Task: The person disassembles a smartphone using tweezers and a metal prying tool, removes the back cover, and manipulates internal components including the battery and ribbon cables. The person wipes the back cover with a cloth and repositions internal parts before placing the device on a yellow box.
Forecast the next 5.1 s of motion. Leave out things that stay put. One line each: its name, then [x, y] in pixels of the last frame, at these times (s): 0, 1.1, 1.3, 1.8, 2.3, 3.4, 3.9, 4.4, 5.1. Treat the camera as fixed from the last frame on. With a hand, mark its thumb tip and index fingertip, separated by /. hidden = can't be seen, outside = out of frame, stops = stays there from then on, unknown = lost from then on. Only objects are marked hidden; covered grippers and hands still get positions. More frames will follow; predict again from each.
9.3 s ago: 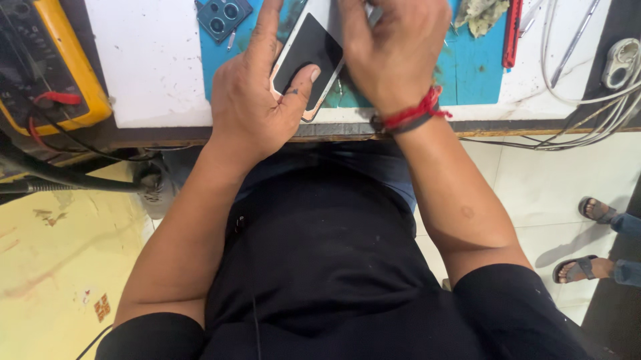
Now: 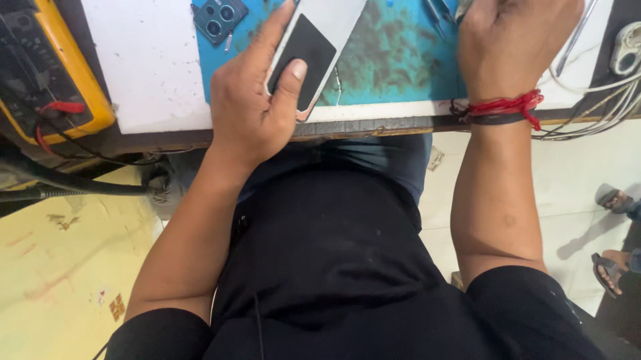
opened smartphone body: [319, 35] [333, 75] [340, 81] [335, 73] [322, 65] [341, 89] [332, 80] [340, 54] outside
crumpled dirty cloth: [463, 10] outside outside outside [399, 21] [378, 19] outside outside [400, 22]
small black plastic phone part: hidden hidden outside outside hidden hidden hidden [386, 59] [386, 59]
left hand: [298, 66]/[284, 15] outside/[384, 11] outside/[385, 15] outside/[374, 4] outside [301, 18]/[373, 41] [290, 1]/[371, 28] outside outside
right hand: outside outside outside outside [413, 40]/[397, 3] [401, 26]/outside outside outside [426, 38]/[429, 30]

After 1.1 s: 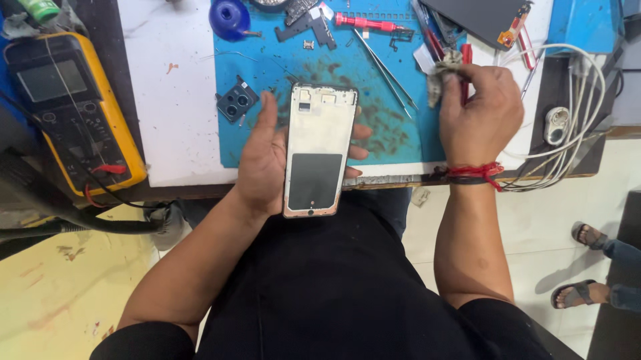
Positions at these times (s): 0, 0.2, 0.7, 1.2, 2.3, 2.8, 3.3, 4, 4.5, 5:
opened smartphone body: [319, 150] [324, 152] [320, 147] [311, 141] [327, 154] [319, 150] [322, 137] [255, 100] [251, 128] [256, 93]
crumpled dirty cloth: [444, 76] [434, 60] [453, 42] [368, 107] [348, 116] [360, 97] [386, 70] [357, 127] hidden hidden
small black plastic phone part: hidden [415, 82] [428, 43] hidden hidden hidden [361, 131] stops
left hand: [262, 94]/[353, 107] [283, 98]/[355, 107] [280, 97]/[348, 100] [269, 91]/[340, 97] [296, 107]/[351, 118] [288, 101]/[347, 113] [277, 88]/[350, 92] [186, 67]/[281, 50] [185, 97]/[272, 68] [254, 93]/[279, 41]
right hand: [453, 73]/[463, 69] [438, 73]/[444, 68] [461, 46]/[463, 29] [379, 120]/[367, 94] [366, 116]/[358, 96] [358, 88]/[356, 72] [391, 78]/[410, 67] [379, 130]/[379, 126] unknown

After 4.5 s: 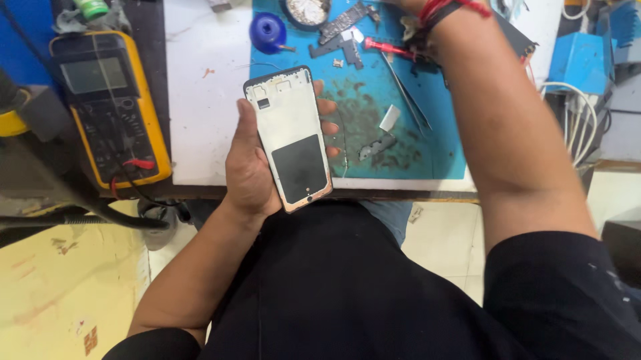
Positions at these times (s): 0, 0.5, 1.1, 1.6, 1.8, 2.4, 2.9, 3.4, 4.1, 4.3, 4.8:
opened smartphone body: [289, 138] [299, 107] [385, 110] [352, 71] [341, 57] [341, 128] [343, 127] [342, 127] [339, 134] [345, 143] [351, 149]
yellow cardboard box: hidden [381, 59] [433, 80] hidden hidden hidden hidden hidden hidden hidden hidden
replacement screen with yellow backing: hidden hidden [436, 139] [491, 117] [488, 111] [403, 104] [404, 104] [389, 118] [346, 132] [351, 141] [354, 147]
left hand: [237, 104]/[314, 85] [304, 107]/[323, 62] [417, 93]/[417, 33] unknown

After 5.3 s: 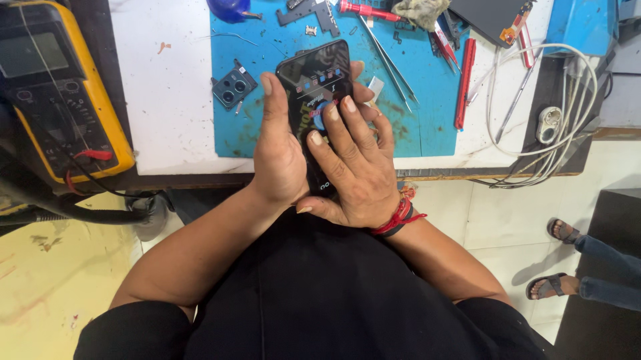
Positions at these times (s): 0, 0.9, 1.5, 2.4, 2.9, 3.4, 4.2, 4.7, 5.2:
opened smartphone body: [319, 123] [297, 109] [367, 143] [300, 94] [296, 99] [284, 100] [288, 119] [291, 124] [294, 137]
replacement screen with yellow backing: [322, 120] [299, 107] hidden hidden hidden hidden hidden hidden hidden
left hand: [259, 81]/[353, 79] [314, 86]/[323, 41] [353, 165]/[378, 100] [322, 113]/[334, 89] [320, 122]/[334, 104] [320, 127]/[326, 107] [331, 141]/[337, 127] [334, 144]/[340, 127] [336, 146]/[341, 127]
right hand: [296, 207]/[315, 133] [363, 161]/[343, 168] [422, 141]/[391, 121] [351, 147]/[345, 145] [398, 113]/[402, 107] [372, 134]/[357, 126] [375, 132]/[362, 115] [373, 129]/[369, 116] [369, 127]/[366, 115]

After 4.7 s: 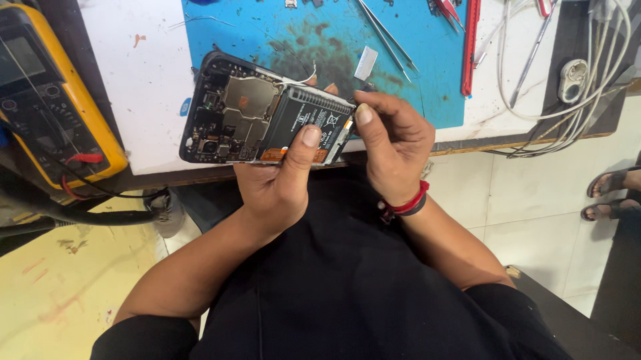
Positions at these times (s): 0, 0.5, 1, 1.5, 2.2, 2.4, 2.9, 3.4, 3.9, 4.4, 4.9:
opened smartphone body: [268, 113] [274, 127] [277, 112] [264, 79] [258, 92] [259, 94] [259, 96] [256, 82] [282, 98] [291, 102] [289, 101]
left hand: [314, 131]/[318, 112] [317, 133]/[321, 111] [342, 175]/[327, 96] [293, 158]/[302, 57] [321, 195]/[304, 76] [328, 200]/[304, 75] [336, 199]/[309, 87] [289, 151]/[294, 68] [248, 126]/[305, 76] [251, 124]/[309, 80] [256, 125]/[314, 84]
right hand: [365, 109]/[360, 95] [360, 107]/[355, 94] [365, 111]/[381, 95] [366, 141]/[384, 113] [349, 144]/[359, 131] [349, 144]/[359, 133] [351, 143]/[352, 131] [334, 144]/[340, 133] [336, 162]/[351, 145] [338, 168]/[344, 152] [343, 165]/[344, 150]

